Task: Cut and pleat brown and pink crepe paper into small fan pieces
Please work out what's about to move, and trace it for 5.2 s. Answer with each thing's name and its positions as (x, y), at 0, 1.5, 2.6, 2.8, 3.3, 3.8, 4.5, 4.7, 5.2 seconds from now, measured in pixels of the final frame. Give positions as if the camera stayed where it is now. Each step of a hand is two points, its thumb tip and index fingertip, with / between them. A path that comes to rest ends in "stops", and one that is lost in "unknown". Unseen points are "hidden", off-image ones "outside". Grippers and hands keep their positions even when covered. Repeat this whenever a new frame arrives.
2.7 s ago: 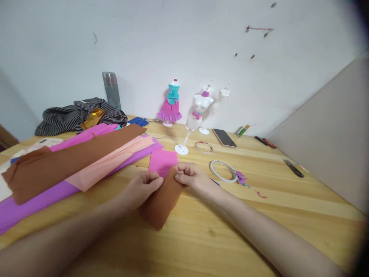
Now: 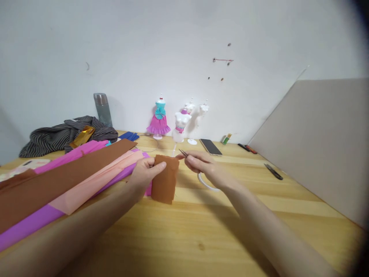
small brown crepe paper piece: (165, 179) (165, 180) (165, 181) (165, 181) (166, 184) (168, 188) stops
blue thread snips: (187, 156) (182, 167) (182, 169) (182, 168) (182, 169) stops
left hand: (169, 164)/(170, 166) (169, 166)/(171, 165) (170, 165)/(172, 166) (170, 165)/(171, 165) (170, 167)/(172, 167) (174, 171)/(174, 173) (174, 172)/(173, 174) (174, 171)/(173, 172) (174, 171)/(175, 171)
right hand: (184, 158)/(179, 163) (180, 169)/(193, 177) (182, 170)/(188, 179) (182, 170)/(188, 179) (181, 172)/(199, 178) stops

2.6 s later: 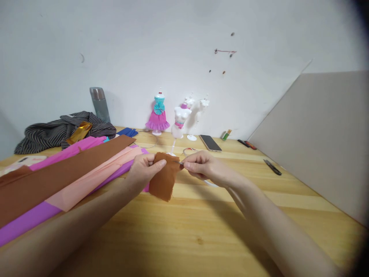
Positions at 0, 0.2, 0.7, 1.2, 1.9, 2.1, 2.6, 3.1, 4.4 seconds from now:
small brown crepe paper piece: (164, 177) (164, 177) (165, 180) (166, 185) (167, 184) (167, 184) (167, 185) (168, 188) (169, 192)
blue thread snips: (182, 165) (181, 164) (181, 165) (179, 167) (180, 167) (180, 167) (180, 167) (178, 169) (176, 171)
left hand: (169, 161)/(171, 162) (169, 161)/(170, 161) (169, 163)/(171, 163) (173, 167)/(173, 169) (173, 168)/(172, 170) (173, 167)/(172, 168) (173, 167)/(174, 167) (174, 171)/(177, 170) (176, 172)/(178, 172)
right hand: (181, 166)/(187, 175) (181, 166)/(187, 175) (181, 168)/(199, 174) (179, 169)/(198, 175) (179, 169)/(198, 175) (179, 168)/(198, 174) (180, 169)/(198, 175) (177, 171)/(196, 178) (175, 173)/(184, 179)

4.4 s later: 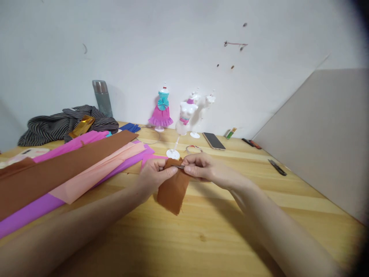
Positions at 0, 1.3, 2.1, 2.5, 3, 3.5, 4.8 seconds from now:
small brown crepe paper piece: (173, 189) (173, 190) (174, 190) (175, 193) (174, 197) (174, 197) (165, 171)
blue thread snips: (182, 168) (182, 165) (183, 167) (180, 167) (175, 169) (176, 170) (188, 185)
left hand: (181, 169)/(183, 169) (180, 168)/(179, 174) (180, 169)/(179, 176) (180, 171)/(180, 176) (181, 173)/(175, 181) (181, 173)/(178, 181) (167, 154)/(168, 155)
right hand: (181, 169)/(189, 176) (182, 165)/(196, 173) (183, 169)/(189, 171) (181, 170)/(187, 172) (176, 172)/(181, 173) (176, 171)/(180, 173) (189, 188)/(189, 188)

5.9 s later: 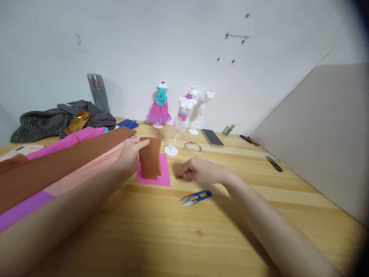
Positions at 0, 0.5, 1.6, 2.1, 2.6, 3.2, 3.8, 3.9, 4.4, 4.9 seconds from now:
small brown crepe paper piece: (150, 158) (163, 169) (164, 196) (162, 201) (169, 192) (160, 183) (152, 188) (154, 183) (165, 164) (162, 172)
narrow brown paper scrap: (179, 176) hidden hidden (189, 165) stops
left hand: (153, 142)/(154, 143) (166, 152)/(166, 154) (160, 162)/(153, 170) (149, 191)/(155, 190) (153, 185)/(152, 190) (152, 176)/(148, 177) (149, 170)/(147, 174) (154, 163)/(151, 168) (158, 165)/(153, 172) (160, 179)/(155, 181)
right hand: (187, 180)/(179, 184) (169, 164)/(176, 167) (164, 182)/(173, 184) (170, 207)/(171, 208) (177, 191)/(179, 197) (170, 181)/(176, 189) (167, 173)/(170, 181) (171, 167)/(168, 171) (176, 166)/(166, 162) (165, 183)/(167, 181)

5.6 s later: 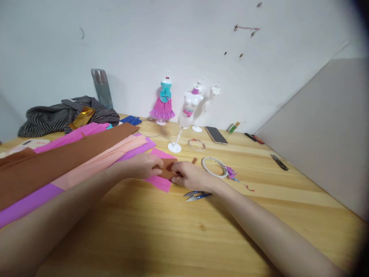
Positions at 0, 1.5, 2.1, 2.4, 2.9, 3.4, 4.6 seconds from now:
left hand: (158, 171)/(154, 174) (152, 179)/(153, 178) (151, 180)/(153, 179) stops
right hand: (175, 178)/(180, 180) (177, 186)/(176, 184) (177, 185)/(178, 185) (177, 190)/(179, 188) (175, 185)/(178, 188) stops

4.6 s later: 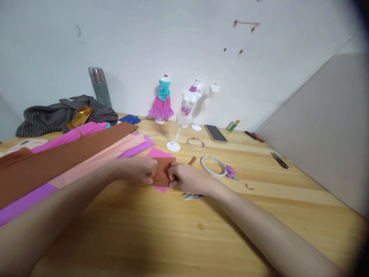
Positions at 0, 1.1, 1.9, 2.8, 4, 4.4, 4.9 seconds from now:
small pink crepe paper piece: (157, 154) (157, 154) (140, 141) (133, 146) stops

